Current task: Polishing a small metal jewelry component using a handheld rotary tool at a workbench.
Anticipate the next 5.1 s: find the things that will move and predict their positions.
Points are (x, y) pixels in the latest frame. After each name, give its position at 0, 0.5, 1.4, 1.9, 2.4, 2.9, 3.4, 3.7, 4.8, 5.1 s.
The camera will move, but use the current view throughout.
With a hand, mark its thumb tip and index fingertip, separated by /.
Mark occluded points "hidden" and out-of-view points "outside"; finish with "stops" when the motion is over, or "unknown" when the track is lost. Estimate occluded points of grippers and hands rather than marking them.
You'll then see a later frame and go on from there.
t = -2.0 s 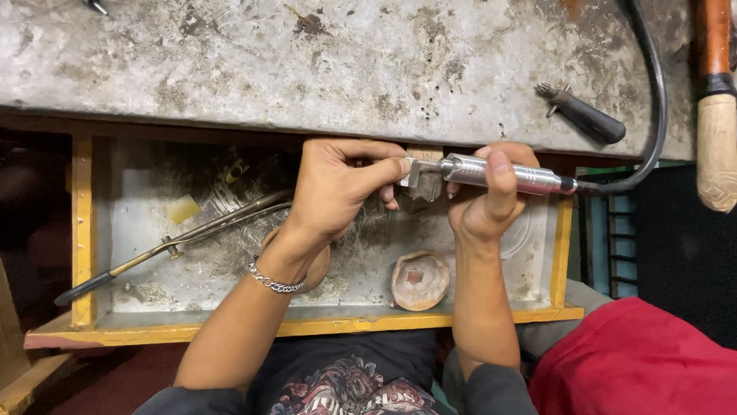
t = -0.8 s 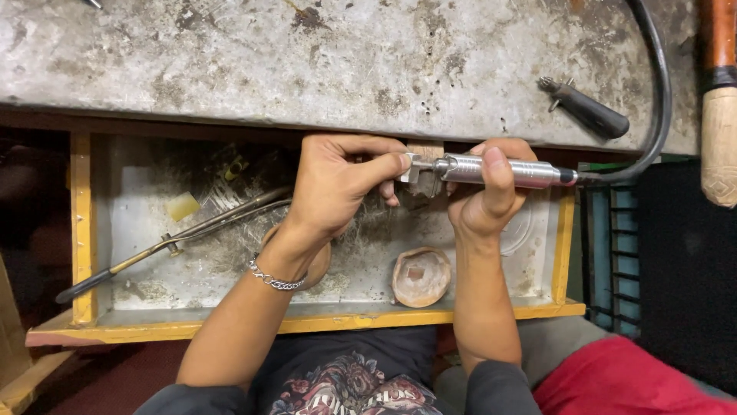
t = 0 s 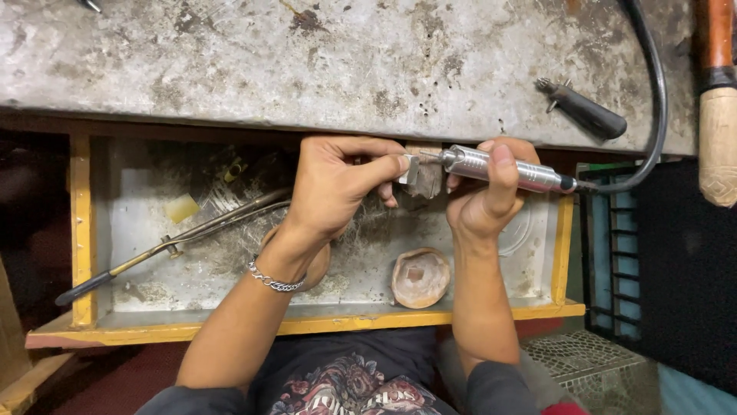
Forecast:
right hand: (504, 149)/(490, 151) (502, 153)/(488, 155) (487, 160)/(477, 166) (488, 160)/(479, 165) (497, 158)/(484, 155) (498, 155)/(484, 153) stops

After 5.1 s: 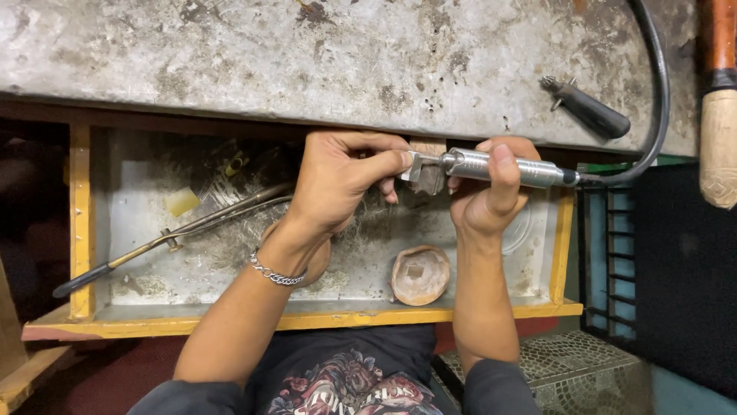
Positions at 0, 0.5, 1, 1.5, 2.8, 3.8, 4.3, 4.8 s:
right hand: (505, 150)/(489, 149) (502, 154)/(488, 153) (497, 156)/(483, 158) (490, 161)/(479, 164) stops

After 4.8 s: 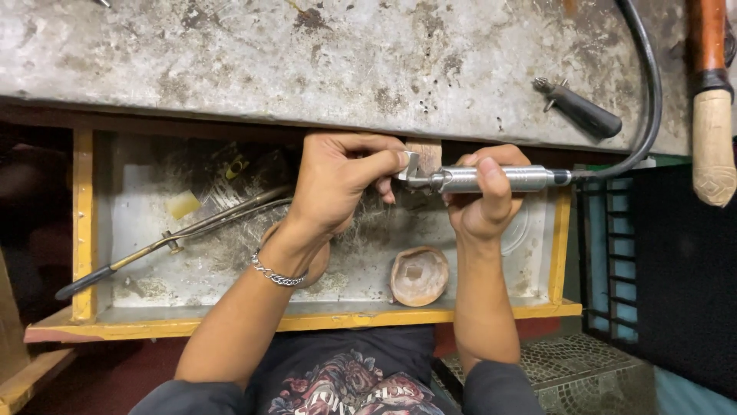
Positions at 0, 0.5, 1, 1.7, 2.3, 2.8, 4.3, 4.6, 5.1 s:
silver rotary tool handpiece with black cable: (500, 179) (553, 191) (523, 180) (515, 192) (501, 170) (490, 164) (546, 165) (547, 172) (540, 172)
small square silver jewelry piece: (409, 165) (413, 161) (433, 175) (438, 190) (432, 182) (427, 175) (397, 140) stops
left hand: (403, 160)/(408, 145) (406, 158)/(408, 146) (429, 186)/(419, 175) (439, 214)/(436, 209) (419, 181)/(427, 168) (419, 178)/(423, 163) (391, 140)/(388, 135) stops
right hand: (485, 162)/(474, 166) (590, 213)/(555, 163) (489, 180)/(527, 164) (459, 185)/(497, 170) (442, 169)/(471, 148) (438, 158)/(463, 140) (541, 150)/(520, 142) (537, 157)/(518, 150) (529, 158)/(510, 154)

